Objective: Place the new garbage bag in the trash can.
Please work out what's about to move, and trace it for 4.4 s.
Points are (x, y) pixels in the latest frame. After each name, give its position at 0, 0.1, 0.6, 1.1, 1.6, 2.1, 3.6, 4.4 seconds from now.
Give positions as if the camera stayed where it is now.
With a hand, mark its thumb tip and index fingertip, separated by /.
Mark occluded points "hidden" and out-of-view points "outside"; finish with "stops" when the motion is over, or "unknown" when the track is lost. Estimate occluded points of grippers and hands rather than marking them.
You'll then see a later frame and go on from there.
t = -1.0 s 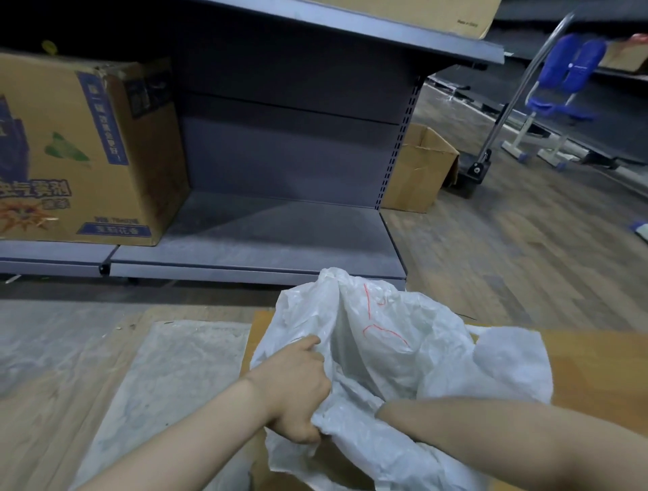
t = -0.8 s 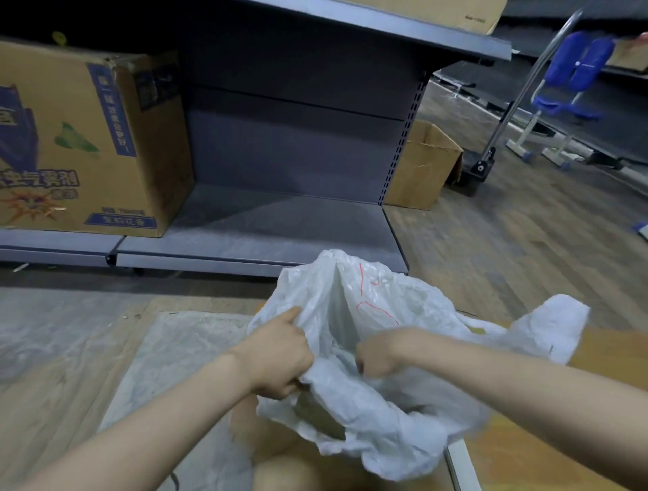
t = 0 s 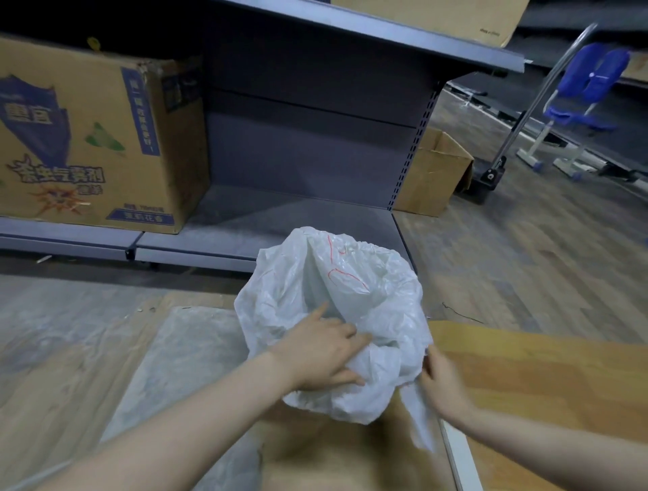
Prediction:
white plastic garbage bag: (337, 319) (335, 320) (352, 333) (355, 338) (366, 338) (363, 317) (384, 327) (396, 330)
small pale green trash can: (341, 339) (341, 340) (342, 354) (355, 361) (369, 366) (354, 372) (364, 372) (379, 376)
left hand: (366, 377)/(370, 328) (359, 358)/(366, 333) (272, 349)/(288, 357) (344, 404)/(342, 363) (334, 397)/(330, 372) (299, 366)/(320, 359) (294, 304)/(298, 299) (347, 290)/(334, 294)
right hand: (412, 365)/(404, 361) (400, 371)/(399, 379) (432, 332)/(434, 292) (381, 403)/(384, 386) (432, 387)/(444, 392) (367, 376)/(391, 369) (413, 364)/(412, 368) (438, 292)/(468, 265)

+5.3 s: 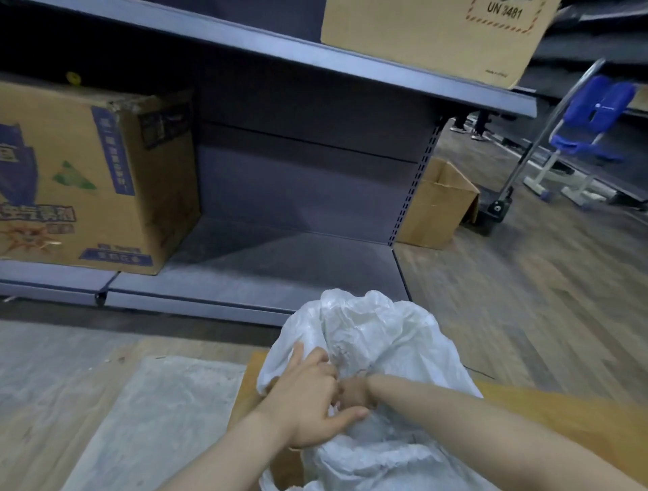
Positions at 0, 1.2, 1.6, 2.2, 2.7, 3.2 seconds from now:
white plastic garbage bag: (373, 390) (378, 374) (369, 376) (359, 378) (347, 375) (348, 377)
left hand: (369, 412)/(332, 410) (358, 383)/(330, 398) unknown

